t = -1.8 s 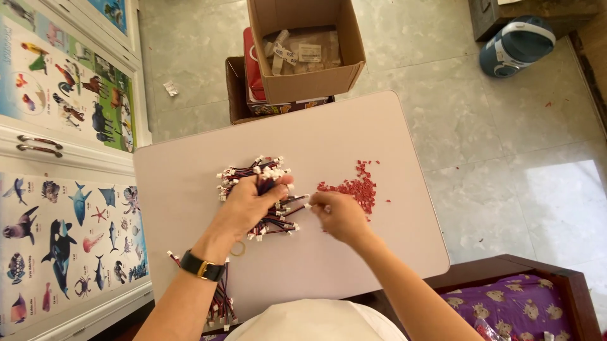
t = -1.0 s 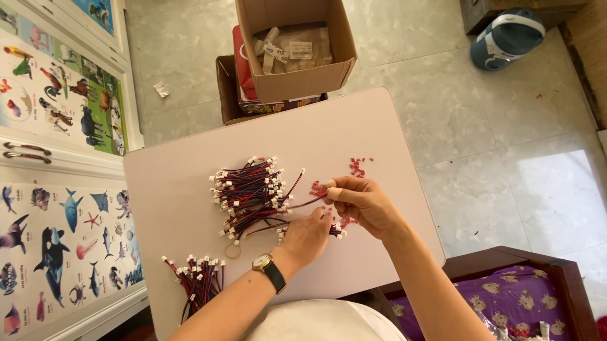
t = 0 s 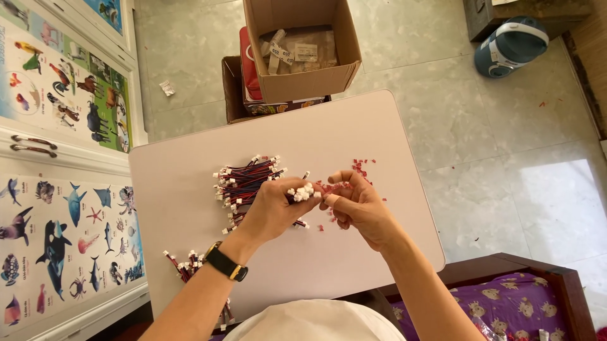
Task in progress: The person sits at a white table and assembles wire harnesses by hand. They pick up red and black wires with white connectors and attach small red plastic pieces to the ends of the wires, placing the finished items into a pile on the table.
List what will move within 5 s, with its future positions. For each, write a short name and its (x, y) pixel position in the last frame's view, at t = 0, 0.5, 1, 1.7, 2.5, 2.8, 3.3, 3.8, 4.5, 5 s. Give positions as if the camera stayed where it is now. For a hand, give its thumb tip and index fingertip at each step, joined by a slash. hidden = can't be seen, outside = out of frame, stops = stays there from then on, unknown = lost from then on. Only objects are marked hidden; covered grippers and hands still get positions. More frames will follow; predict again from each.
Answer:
bundle of red-black wires with white connectors: (299, 194) (294, 197) (285, 188) (306, 221) (296, 189) (297, 188) (292, 188) (294, 185) (297, 189) (288, 180)
red-black wire with white connectors: (304, 178) (304, 178) (304, 178) (291, 193) (313, 189) (313, 196) hidden hidden hidden hidden
left hand: (318, 200)/(322, 193) (313, 197)/(320, 193) (308, 198)/(307, 201) (307, 230)/(307, 223) (305, 198)/(306, 200) (315, 192)/(316, 187) (318, 189)/(318, 186) (311, 192)/(307, 194) (306, 194)/(313, 191) (315, 199)/(306, 199)
right hand: (328, 198)/(328, 180) (322, 190)/(316, 193) (317, 190)/(314, 194) (302, 182)/(302, 181) (329, 185)/(326, 187) (324, 190)/(318, 191) (324, 187)/(317, 186) (322, 187)/(320, 191) (318, 185)/(314, 189) (313, 192)/(310, 196)

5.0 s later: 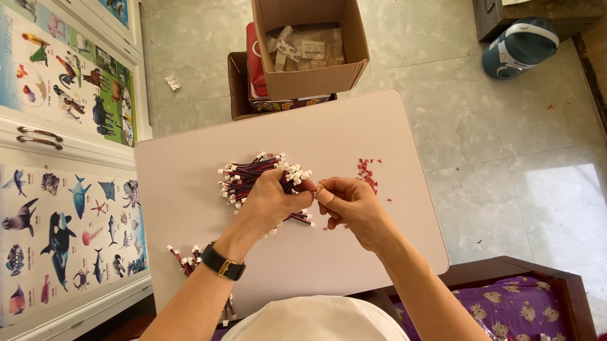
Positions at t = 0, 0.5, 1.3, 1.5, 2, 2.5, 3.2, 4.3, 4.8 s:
bundle of red-black wires with white connectors: (292, 178) (290, 186) (318, 183) (319, 187) (301, 185) (297, 190) (287, 187) (319, 185) (301, 203)
red-black wire with white connectors: hidden (297, 220) (321, 217) (321, 214) (319, 202) hidden hidden hidden hidden
red-black wire with white connectors: hidden hidden hidden hidden hidden hidden (279, 230) (312, 218) (312, 215)
left hand: (319, 198)/(310, 198) (299, 195)/(304, 192) (314, 192)/(309, 187) (309, 190)/(308, 189) (328, 194)/(320, 200) (310, 205)/(310, 186) (304, 208)/(304, 202) (311, 193)/(307, 187) (315, 211)/(313, 205)
right hand: (317, 191)/(314, 195) (312, 231)/(316, 228) (335, 215)/(333, 211) (333, 209)/(333, 206) (325, 190)/(320, 191) (319, 193)/(322, 186) (309, 202)/(302, 207) (329, 219)/(325, 215) (323, 204)/(315, 208)

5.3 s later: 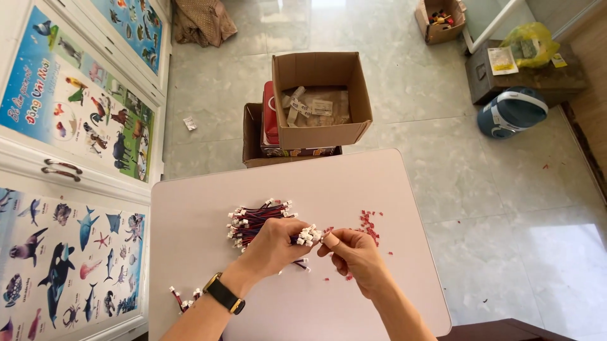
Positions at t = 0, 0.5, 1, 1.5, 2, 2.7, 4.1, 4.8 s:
bundle of red-black wires with white connectors: (304, 237) (303, 239) (297, 221) (282, 217) (330, 214) (323, 224) (306, 234) (320, 218)
red-black wire with white connectors: hidden hidden hidden (288, 255) (316, 279) hidden hidden hidden
left hand: (308, 248)/(314, 237) (309, 248)/(318, 236) (312, 242)/(311, 234) (291, 225)/(290, 231) (320, 218)/(319, 216) (334, 238)/(329, 241) (320, 251)/(321, 248) (323, 229)/(318, 225)
right hand: (327, 235)/(324, 244) (322, 234)/(320, 244) (316, 232)/(313, 242) (312, 260)/(312, 260) (336, 269)/(333, 260) (342, 235)/(337, 241) (329, 245)/(321, 249) (318, 280)/(318, 274)

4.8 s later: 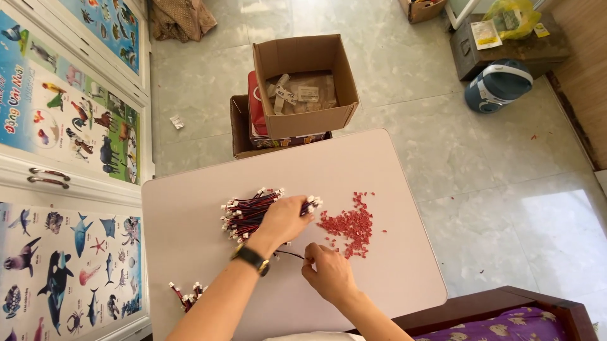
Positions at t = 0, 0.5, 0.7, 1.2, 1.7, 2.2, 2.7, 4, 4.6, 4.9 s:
bundle of red-black wires with white connectors: (308, 206) (332, 205) (325, 207) (310, 231) (302, 230) (305, 234) (307, 233) (247, 204) (255, 223) (280, 227)
red-black wire with white connectors: (289, 253) (313, 244) (313, 242) hidden hidden hidden hidden hidden hidden hidden
red-black wire with white connectors: hidden hidden hidden hidden hidden hidden hidden (274, 250) (279, 227) (301, 223)
left hand: (312, 216)/(308, 213) (324, 212)/(317, 207) (325, 218)/(315, 215) (318, 237)/(316, 233) (316, 242)/(317, 237) (310, 239)/(318, 230) (307, 239)/(317, 226) (263, 209)/(266, 220) (273, 229)/(274, 234) (296, 238)/(297, 244)
right hand: (311, 267)/(311, 261) (327, 247)/(324, 241) (332, 235)/(326, 236) (328, 234)/(322, 236) (327, 235)/(325, 223) (323, 228)/(318, 236) (321, 227)/(316, 232) (290, 253)/(293, 252) (270, 255)/(274, 259) (296, 257)/(293, 256)

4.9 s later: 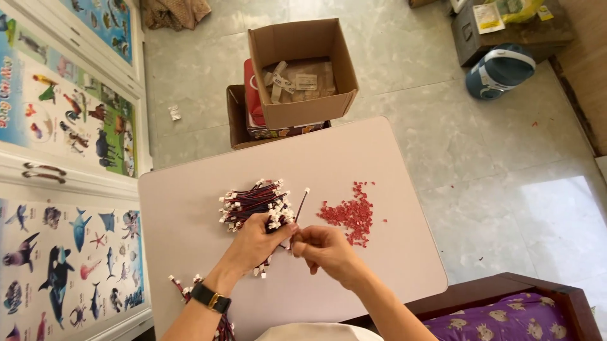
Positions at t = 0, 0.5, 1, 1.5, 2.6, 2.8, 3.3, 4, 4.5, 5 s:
bundle of red-black wires with white connectors: (278, 218) (324, 185) (322, 186) (331, 196) (310, 217) (310, 220) (304, 213) (237, 207) (265, 198) (329, 203)
red-black wire with white connectors: (299, 214) (329, 253) (327, 240) (324, 231) hidden hidden hidden hidden hidden hidden
red-black wire with white connectors: hidden hidden hidden hidden hidden hidden hidden hidden (270, 234) (310, 244)
left hand: (294, 229)/(295, 235) (324, 192)/(319, 195) (322, 199)/(314, 195) (323, 202)/(318, 196) (323, 228)/(318, 228) (320, 230)/(319, 223) (318, 231)/(317, 224) (253, 211)/(251, 220) (271, 208)/(264, 207) (319, 196)/(314, 202)
right hand: (294, 248)/(292, 247) (346, 230)/(339, 236) (344, 230)/(343, 223) (340, 236)/(338, 234) (337, 223)/(335, 206) (331, 225)/(327, 227) (326, 225)/(319, 227) (280, 223)/(285, 211) (276, 224)/(279, 222) (330, 234)/(325, 238)

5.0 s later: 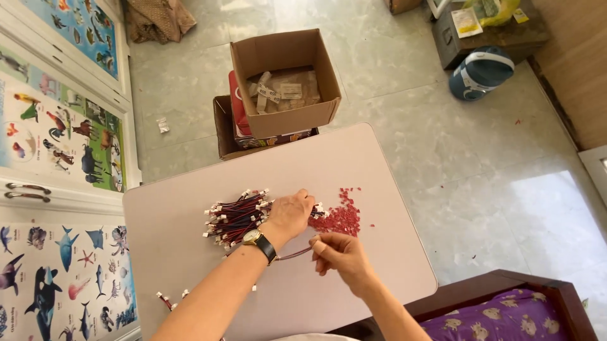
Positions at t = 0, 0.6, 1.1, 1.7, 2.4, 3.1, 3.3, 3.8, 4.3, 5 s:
bundle of red-black wires with white connectors: (315, 211) (315, 206) (313, 207) (300, 210) (293, 209) (292, 217) (292, 223) (293, 227) (289, 223) (283, 214)
red-black wire with white connectors: (295, 254) (299, 245) hidden hidden (303, 229) hidden hidden hidden hidden hidden
left hand: (305, 204)/(300, 211) (305, 210)/(306, 209) (322, 215)/(315, 213) (313, 219)/(306, 222) (317, 214)/(313, 222) (307, 221)/(308, 219) (304, 226)/(307, 222) (303, 228)/(312, 223) (302, 219)/(312, 221) (300, 227)/(300, 222)
right hand: (314, 243)/(310, 247) (327, 226)/(324, 228) (326, 214)/(325, 215) (321, 217)/(318, 217) (317, 214)/(314, 214) (319, 219)/(315, 215) (317, 218)/(326, 198) (313, 220)/(311, 219) (310, 216)/(307, 216) (304, 223)/(298, 224)

